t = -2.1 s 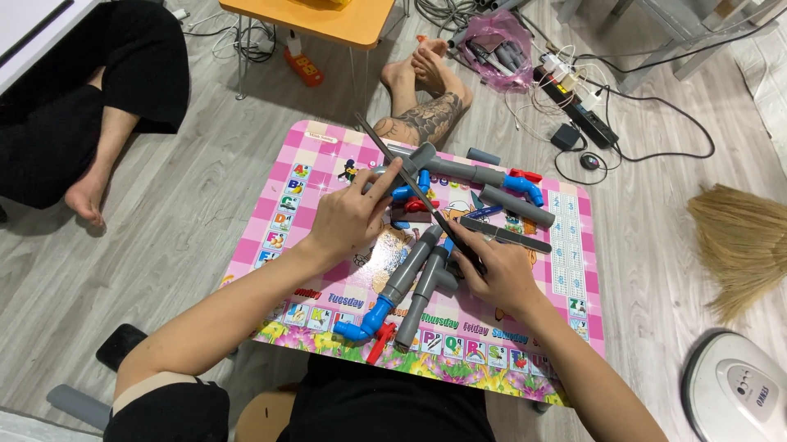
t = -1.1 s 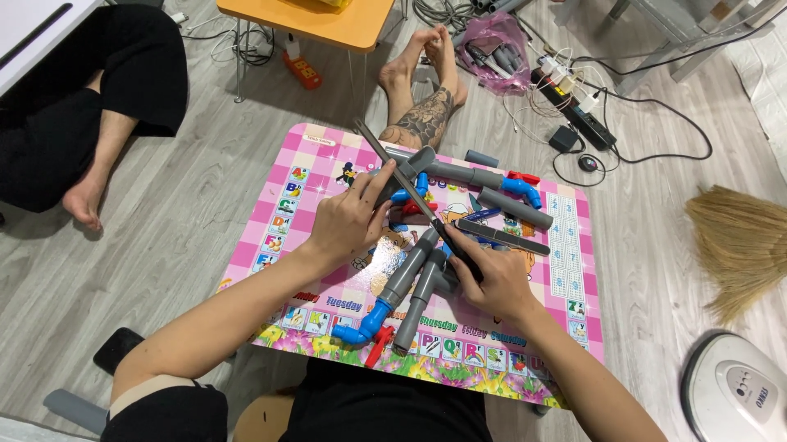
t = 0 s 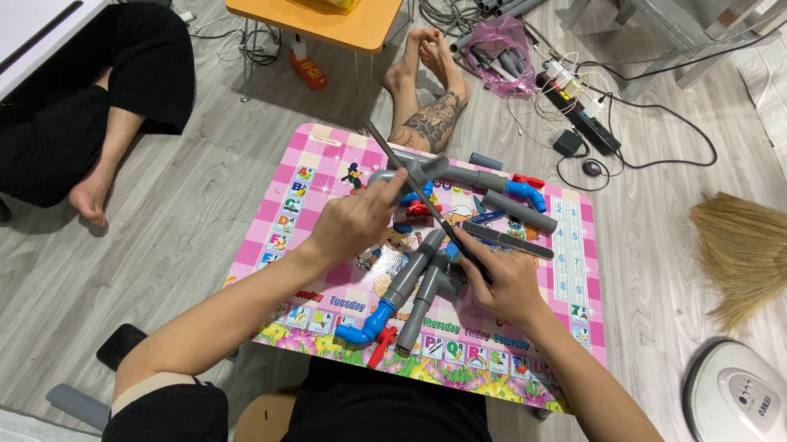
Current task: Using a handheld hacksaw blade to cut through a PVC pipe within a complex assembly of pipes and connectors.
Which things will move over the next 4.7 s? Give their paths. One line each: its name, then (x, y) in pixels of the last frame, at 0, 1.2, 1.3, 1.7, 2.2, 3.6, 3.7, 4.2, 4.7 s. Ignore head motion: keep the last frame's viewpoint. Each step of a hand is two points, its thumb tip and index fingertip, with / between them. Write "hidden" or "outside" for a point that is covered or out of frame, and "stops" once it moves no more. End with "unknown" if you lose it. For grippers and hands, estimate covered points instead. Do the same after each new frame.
gray PVC pipe with slanted end: (414, 179) (414, 189) (415, 187) (416, 185) (408, 184) (418, 203) (426, 209) (405, 176) (402, 176)
left hand: (392, 201)/(404, 168) (401, 209)/(387, 189) (401, 209)/(387, 191) (398, 212)/(389, 192) (394, 212)/(382, 190) (399, 220)/(395, 196) (408, 230)/(402, 204) (387, 203)/(379, 181) (391, 201)/(379, 178)

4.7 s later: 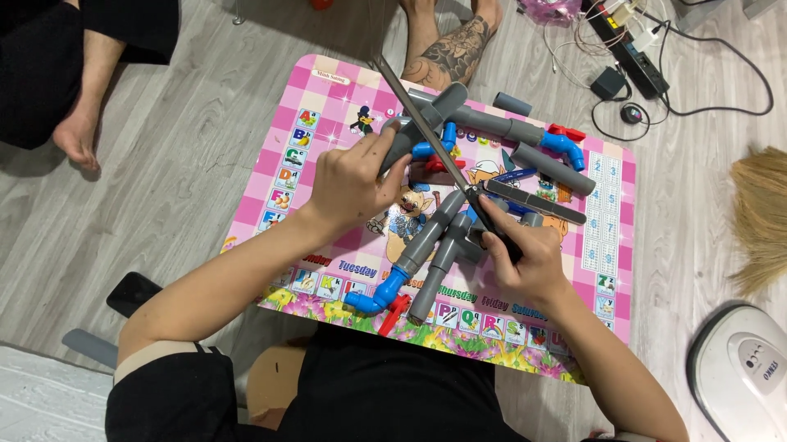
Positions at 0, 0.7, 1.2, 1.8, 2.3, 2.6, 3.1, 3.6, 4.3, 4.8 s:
gray PVC pipe with slanted end: (423, 125) (430, 128) (442, 157) (437, 142) (431, 132) (448, 152) (443, 134) (440, 134) (455, 152) (446, 142)
left hand: (409, 156)/(395, 127) (409, 161)/(398, 132) (421, 183)/(412, 156) (416, 171)/(404, 149) (411, 166)/(401, 134) (426, 179)/(417, 154) (420, 167)/(411, 137) (418, 164)/(406, 145) (432, 183)/(426, 151) (427, 171)/(414, 158)

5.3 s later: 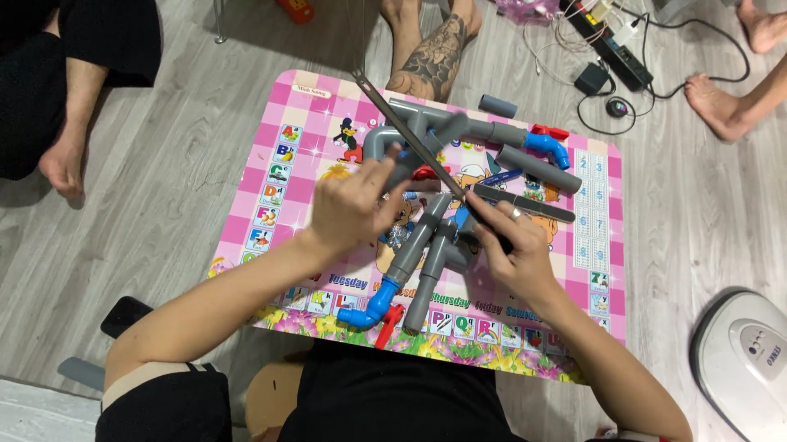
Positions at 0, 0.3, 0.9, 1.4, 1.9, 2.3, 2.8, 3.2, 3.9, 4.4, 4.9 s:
gray PVC pipe with slanted end: (425, 149) (424, 140) (422, 140) (408, 138) (417, 151) (412, 144) (412, 147) stops
left hand: (408, 180)/(394, 163) (407, 177)/(391, 153) (412, 172)/(400, 153) (399, 166)/(386, 146) (406, 175)/(396, 156) (404, 170)/(390, 149) (402, 171)/(389, 151) (402, 174)/(391, 151) stops

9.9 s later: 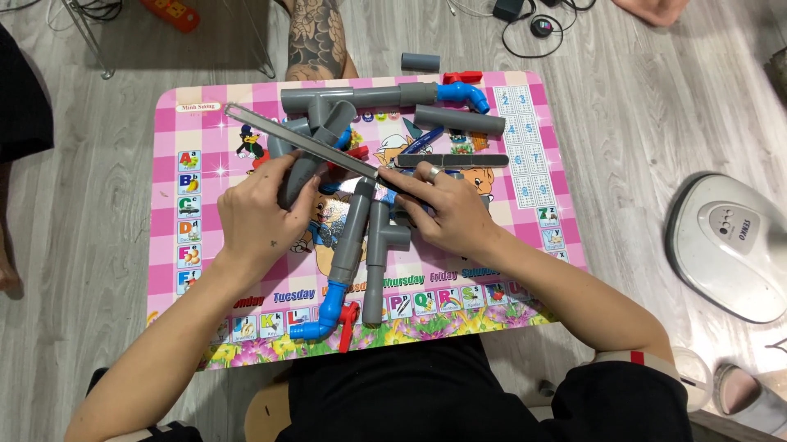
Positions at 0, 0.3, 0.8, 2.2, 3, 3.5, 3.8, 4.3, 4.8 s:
hacksaw blade with black handle: (336, 157) (335, 157) (336, 159) (507, 120) (506, 146) (507, 145) (501, 145) (494, 148) (486, 151)
gray PVC pipe with slanted end: (317, 151) (320, 152) (318, 153) (322, 161) (324, 163) (328, 165) stops
left hand: (314, 177)/(296, 158) (320, 177)/(300, 161) (317, 178)/(297, 161) (323, 181)/(309, 162) (326, 183)/(312, 164) (327, 184)/(312, 167) (328, 182)/(315, 164) (329, 186)/(315, 166) (334, 188)/(319, 167)
right hand: (401, 196)/(380, 171) (401, 196)/(379, 172) (402, 196)/(378, 172) (470, 144)/(445, 137) (529, 133)/(487, 95) (533, 131)/(497, 91) (520, 131)/(484, 94) (515, 131)/(477, 99) (510, 133)/(464, 106)

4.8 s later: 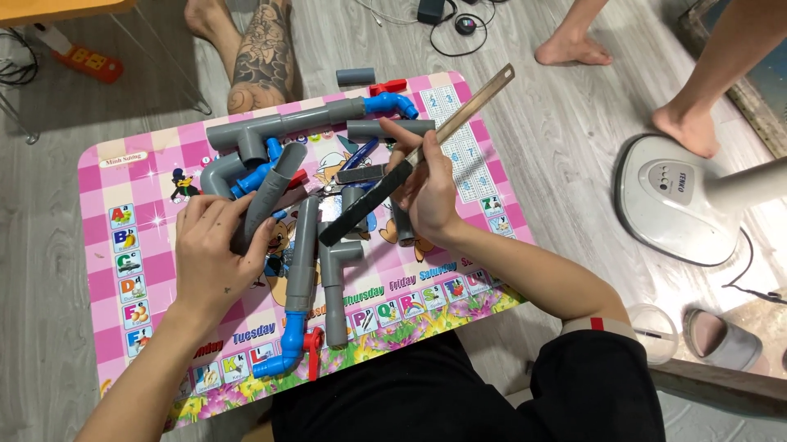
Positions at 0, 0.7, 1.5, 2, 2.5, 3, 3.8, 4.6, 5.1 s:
right hand: (435, 133)/(387, 115) (427, 135)/(378, 122) (421, 138)/(370, 131) (416, 138)/(365, 137) (416, 137)/(366, 138) (414, 140)/(365, 141) stops

